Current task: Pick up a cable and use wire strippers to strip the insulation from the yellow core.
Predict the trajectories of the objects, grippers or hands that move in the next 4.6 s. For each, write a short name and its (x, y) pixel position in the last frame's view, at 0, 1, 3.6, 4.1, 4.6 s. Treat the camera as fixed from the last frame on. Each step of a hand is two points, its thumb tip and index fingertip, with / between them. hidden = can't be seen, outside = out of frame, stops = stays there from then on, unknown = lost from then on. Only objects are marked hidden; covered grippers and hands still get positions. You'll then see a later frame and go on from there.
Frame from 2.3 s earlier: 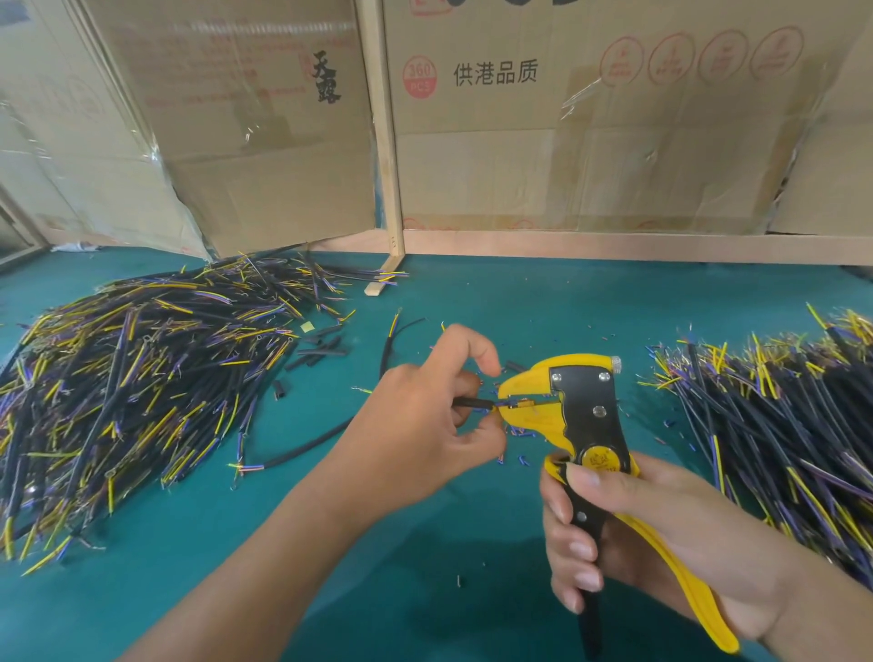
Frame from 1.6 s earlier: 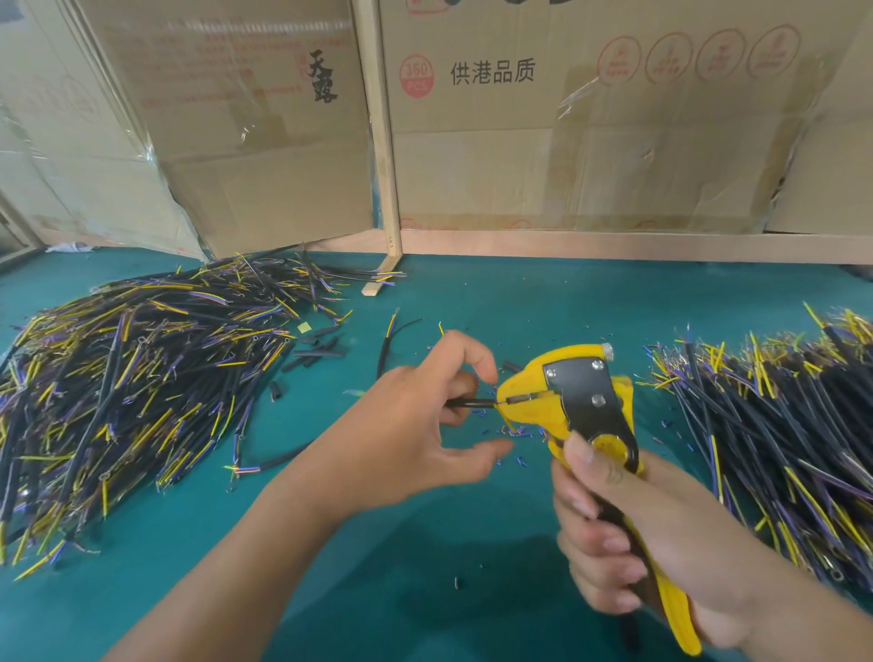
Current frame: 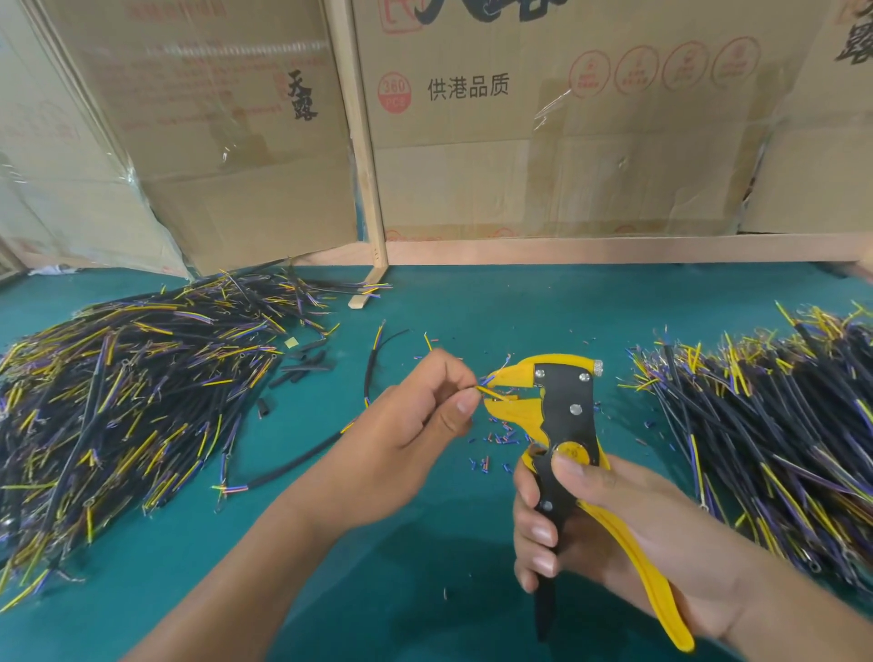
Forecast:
yellow and black wire stripper: (570, 457) (575, 458) (598, 441) hidden hidden
short black multi-core cable: (471, 390) (466, 397) (418, 405) hidden hidden
right hand: (553, 434)/(533, 463) (532, 442)/(540, 509) (582, 417)/(584, 494) unknown

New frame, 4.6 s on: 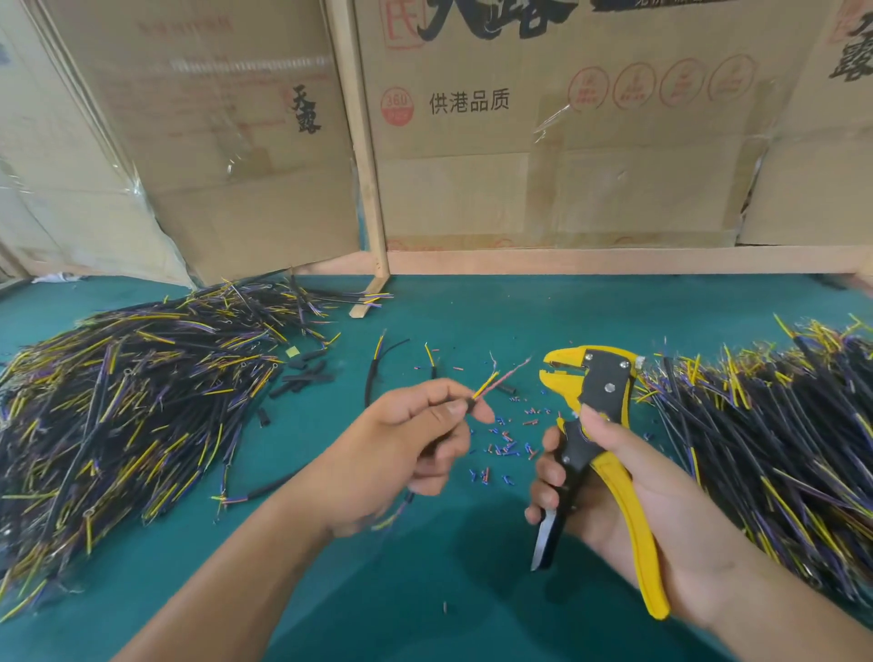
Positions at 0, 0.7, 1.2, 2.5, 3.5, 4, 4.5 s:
yellow and black wire stripper: hidden (593, 478) (596, 444) (588, 444) (584, 449) stops
short black multi-core cable: (270, 489) (270, 489) hidden (407, 458) (429, 459) (412, 427) (396, 391)

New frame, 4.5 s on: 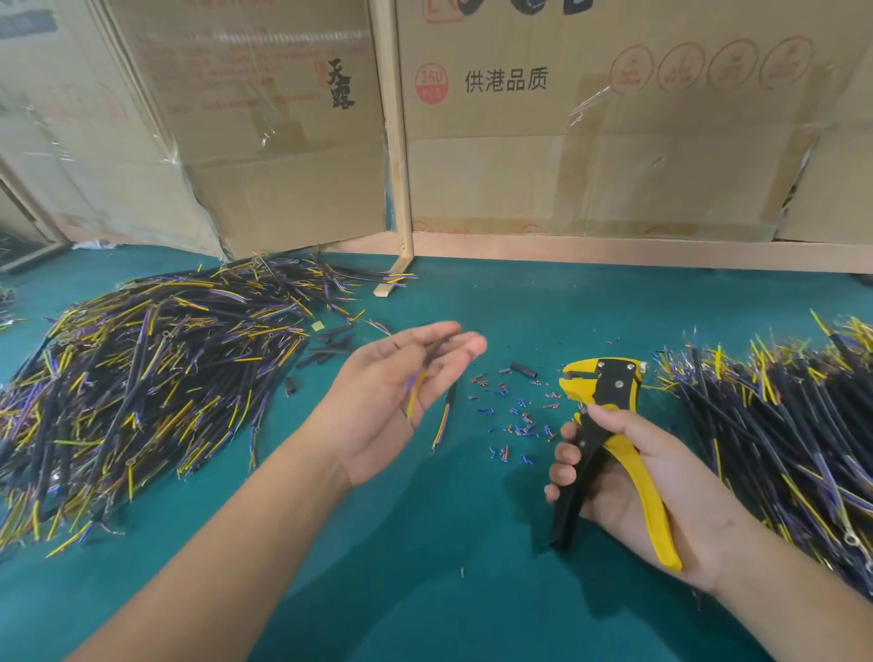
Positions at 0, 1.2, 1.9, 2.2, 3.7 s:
yellow and black wire stripper: (606, 431) (605, 426) (626, 422) (627, 425) (635, 426)
short black multi-core cable: (426, 363) (486, 346) (564, 403) (569, 406) (561, 422)
left hand: (440, 359)/(458, 337) (493, 353)/(495, 350) (532, 406)/(561, 405) (513, 411)/(567, 412) (530, 432)/(573, 411)
right hand: (580, 414)/(559, 438) (570, 410)/(558, 437) (580, 425)/(556, 436) (569, 431)/(554, 438) (565, 431)/(569, 445)

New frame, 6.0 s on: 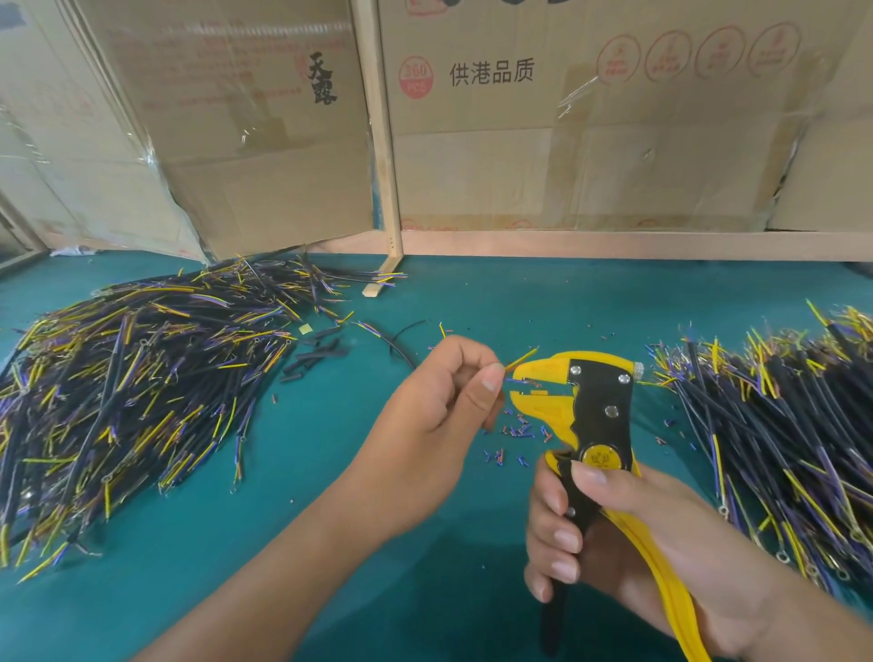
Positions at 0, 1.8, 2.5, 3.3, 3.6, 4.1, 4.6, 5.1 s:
yellow and black wire stripper: hidden hidden (607, 465) (619, 447) (622, 438) stops
short black multi-core cable: hidden (504, 374) (507, 378) (505, 374) (484, 361) (556, 431) (559, 438) (560, 443)

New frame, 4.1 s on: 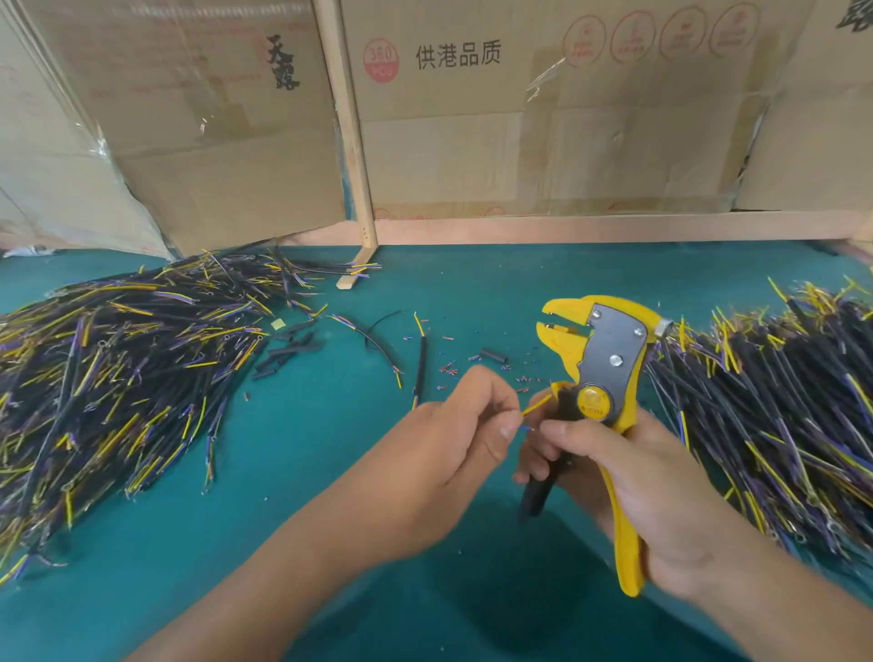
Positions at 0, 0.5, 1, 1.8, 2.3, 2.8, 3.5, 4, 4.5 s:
yellow and black wire stripper: (592, 407) (587, 415) (593, 413) (579, 424) (578, 426) (581, 422) (575, 422) (581, 417) (588, 417)
short black multi-core cable: (524, 415) (527, 421) (529, 427) (481, 438) (483, 444) (483, 444) (470, 441) (490, 422) (496, 430)
left hand: (522, 421)/(509, 437) (522, 421)/(509, 441) (531, 432)/(521, 430) (521, 454)/(506, 437) (503, 453)/(519, 456) (542, 441)/(521, 441) (496, 462)/(510, 405) (522, 448)/(499, 427) (526, 442)/(502, 471)
right hand: (538, 432)/(531, 433) (537, 422)/(531, 444) (541, 428)/(533, 439) (509, 451)/(512, 453) (518, 451)/(520, 460) (526, 444)/(517, 456) (513, 439)/(510, 459) (525, 430)/(530, 456) (531, 429)/(519, 425)

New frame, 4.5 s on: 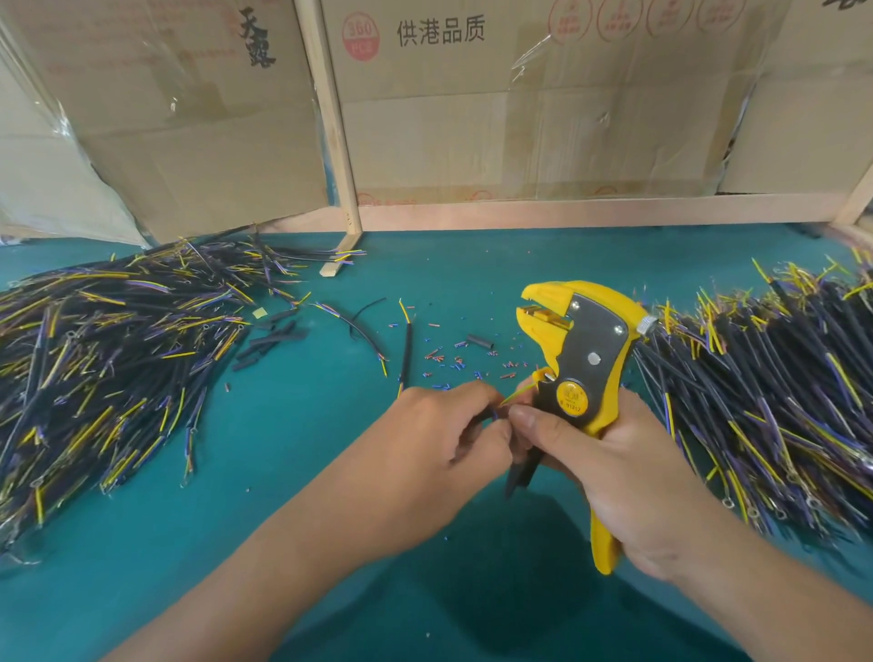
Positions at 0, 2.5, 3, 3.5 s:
yellow and black wire stripper: (573, 400) hidden hidden (559, 429)
short black multi-core cable: (480, 415) hidden hidden (427, 394)

